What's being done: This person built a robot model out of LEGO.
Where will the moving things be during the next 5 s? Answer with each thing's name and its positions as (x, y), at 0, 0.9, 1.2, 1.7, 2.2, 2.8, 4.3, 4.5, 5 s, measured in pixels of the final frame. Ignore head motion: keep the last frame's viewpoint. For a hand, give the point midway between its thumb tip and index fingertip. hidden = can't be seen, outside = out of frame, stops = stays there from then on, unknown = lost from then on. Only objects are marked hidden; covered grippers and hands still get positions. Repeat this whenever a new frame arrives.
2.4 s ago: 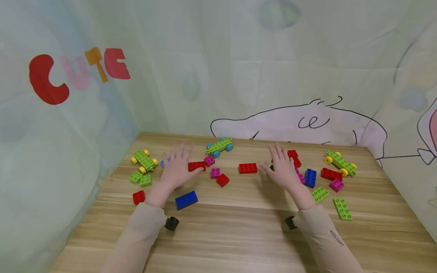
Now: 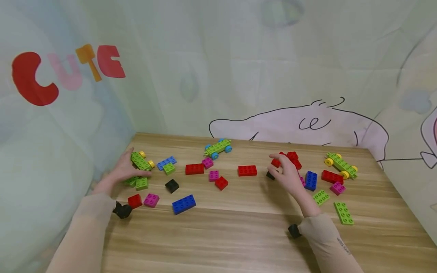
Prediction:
green LEGO car base with yellow wheels: (141, 162) (142, 161) (142, 159) (139, 155) (155, 151) (198, 165) (234, 203) (235, 205) (234, 208)
left hand: (136, 159) (135, 158) (134, 157) (133, 153) (149, 149) (191, 163) (228, 200) stops
right hand: (260, 161) (260, 161) (260, 160) (259, 160) (256, 161) (249, 166) (228, 198) (229, 200) (228, 205)

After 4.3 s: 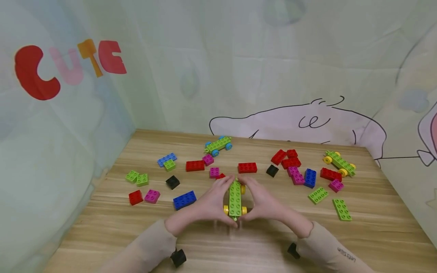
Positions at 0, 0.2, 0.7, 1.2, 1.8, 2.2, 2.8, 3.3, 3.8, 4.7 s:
green LEGO car base with yellow wheels: (236, 199) (236, 202) (235, 204) (235, 209) (235, 211) stops
left hand: (229, 197) (228, 199) (227, 199) (227, 203) (227, 205) (225, 208) (225, 210) (224, 209) (216, 181) (205, 164)
right hand: (229, 195) (229, 197) (229, 201) (228, 204) (228, 207) stops

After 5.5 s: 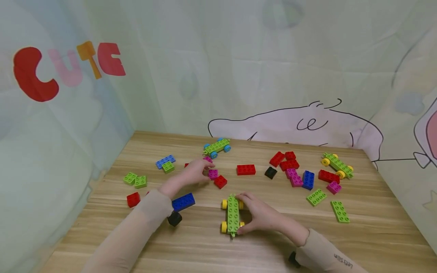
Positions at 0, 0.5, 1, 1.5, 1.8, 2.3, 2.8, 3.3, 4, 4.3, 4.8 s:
magenta square LEGO brick: (213, 174) (213, 174) (213, 174) (212, 171) (213, 171) (219, 174) (228, 184) (232, 191) (233, 196) (233, 197) (233, 201)
left hand: (205, 172) (206, 172) (207, 173) (205, 170) (207, 171) (212, 173) (220, 183) (225, 190) (224, 194) (225, 196) (224, 200)
right hand: (226, 211) (227, 211) (227, 211) (227, 211) (226, 211) (228, 201) (229, 188) (226, 189) (227, 195) (228, 197) (228, 201)

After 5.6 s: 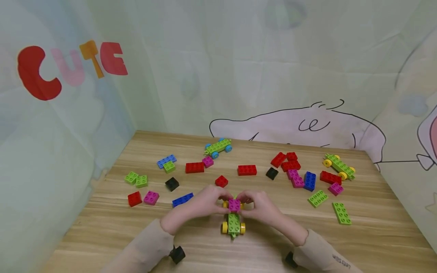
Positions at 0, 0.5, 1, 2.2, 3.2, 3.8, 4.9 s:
right hand: (228, 205) (228, 205) (228, 205) (228, 206) (228, 206) (246, 196) (302, 189)

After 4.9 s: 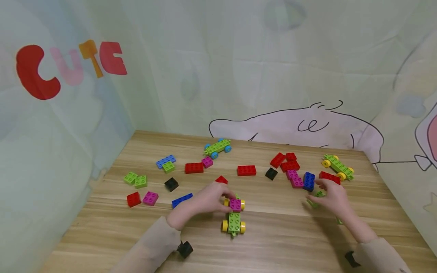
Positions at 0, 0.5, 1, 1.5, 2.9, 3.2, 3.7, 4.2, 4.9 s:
lime green flat LEGO plate: (317, 198) (317, 197) (317, 198) (316, 197) (268, 175) (255, 182) (244, 194) (240, 200) (237, 205)
right hand: (301, 189) (305, 194) (305, 197) (304, 195) (259, 175) (246, 182) (235, 193) (230, 198) (228, 203)

